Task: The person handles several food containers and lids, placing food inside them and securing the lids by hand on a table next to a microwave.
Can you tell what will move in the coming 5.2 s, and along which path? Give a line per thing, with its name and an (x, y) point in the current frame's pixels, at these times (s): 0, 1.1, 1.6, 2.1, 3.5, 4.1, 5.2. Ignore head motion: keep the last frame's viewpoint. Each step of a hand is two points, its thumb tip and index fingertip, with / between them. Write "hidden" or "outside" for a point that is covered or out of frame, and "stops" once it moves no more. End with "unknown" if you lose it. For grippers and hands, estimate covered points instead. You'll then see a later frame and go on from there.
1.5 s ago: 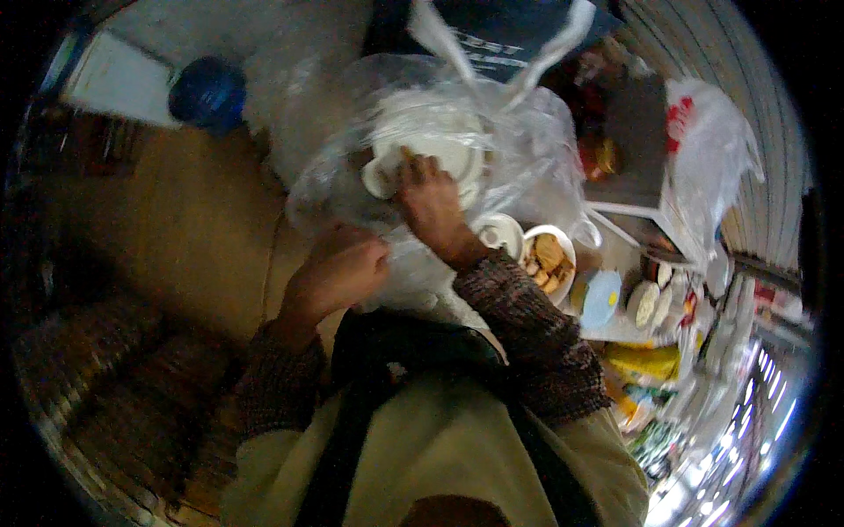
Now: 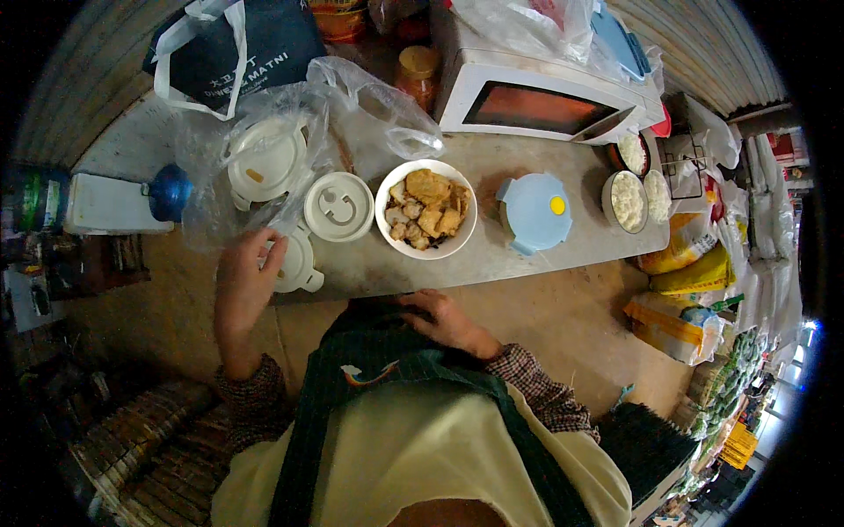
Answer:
round white lid with smiley-shaped top: (339, 207) (339, 207) (345, 204) (304, 167) (343, 197) (338, 207) (338, 207)
light blue lid with yellow vent: (537, 212) (537, 212) (537, 212) (537, 212) (537, 212) (537, 212) (569, 224)
left hand: (285, 242)/(279, 242) (359, 251)/(345, 179) (355, 241)/(354, 168) (312, 198)/(303, 130) (350, 231)/(346, 158) (474, 252)/(467, 221) (555, 276)/(538, 228)
right hand: (409, 319)/(403, 301) (404, 311)/(397, 297) (399, 309)/(398, 293) (398, 310)/(398, 294) (407, 302)/(408, 295) (565, 215)/(577, 216) (589, 225)/(584, 219)

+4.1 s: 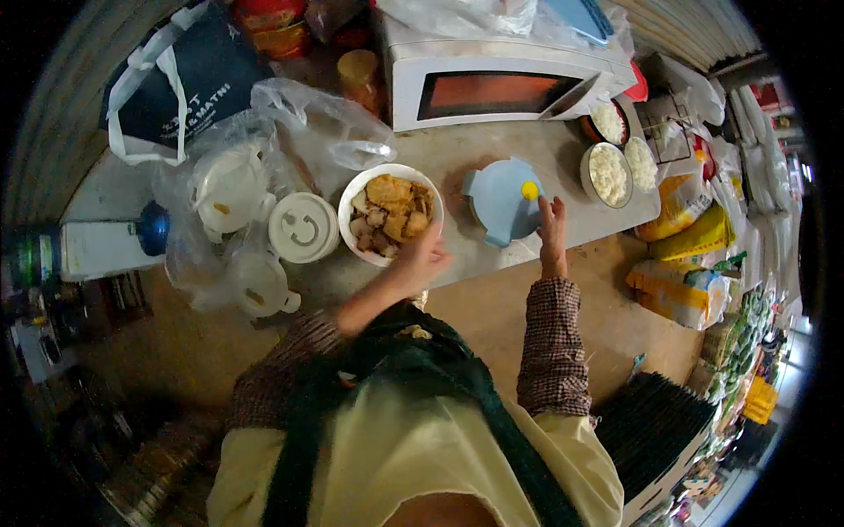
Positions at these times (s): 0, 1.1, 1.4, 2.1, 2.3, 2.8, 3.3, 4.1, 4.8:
light blue lid with yellow vent: (506, 199) (543, 209) (515, 196) (506, 202) (506, 202) (515, 201) (260, 216) (213, 196) (218, 191)
left hand: (445, 253)/(435, 221) (534, 266)/(510, 218) (507, 248)/(480, 210) (489, 220)/(469, 194) (490, 214)/(473, 198) (492, 215)/(479, 205) (243, 247)/(243, 237) (197, 225)/(197, 220) (387, 254)/(368, 233)
right hand: (541, 198)/(555, 197) (566, 207)/(562, 200) (538, 194)/(545, 188) (535, 197)/(535, 192) (536, 194)/(533, 192) (547, 194)/(539, 195) (286, 174)/(297, 174) (347, 132)/(335, 132) (447, 181)/(426, 179)

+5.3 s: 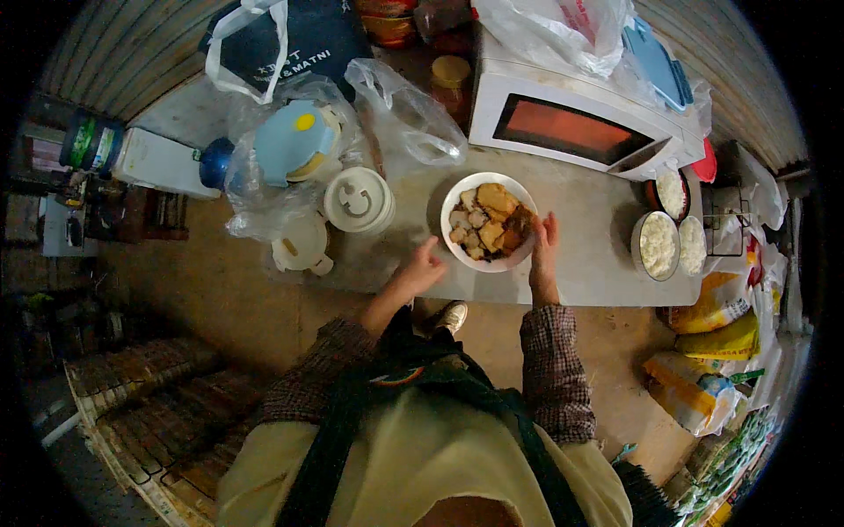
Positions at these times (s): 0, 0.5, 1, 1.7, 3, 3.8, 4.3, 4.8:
round white lid with smiley-shaped top: (356, 199) (364, 201) (408, 285) (369, 208) (358, 200) stops
white bowl of tofu and meat: (489, 221) (492, 223) (492, 223) (492, 223) (492, 223) (493, 225) (471, 222) (469, 219)
left hand: (438, 260)/(432, 237) (353, 199)/(341, 185) (387, 298)/(378, 270) (343, 211)/(339, 202) (331, 202)/(326, 192) (320, 214)/(319, 197) (347, 215)/(353, 200) (434, 308)/(445, 301)
right hand: (541, 222)/(542, 215) (375, 224)/(397, 206) (427, 300)/(449, 283) (402, 224)/(418, 193) (401, 301)/(401, 289) (536, 239)/(534, 242) (479, 270)/(486, 271) (571, 346)/(542, 314)

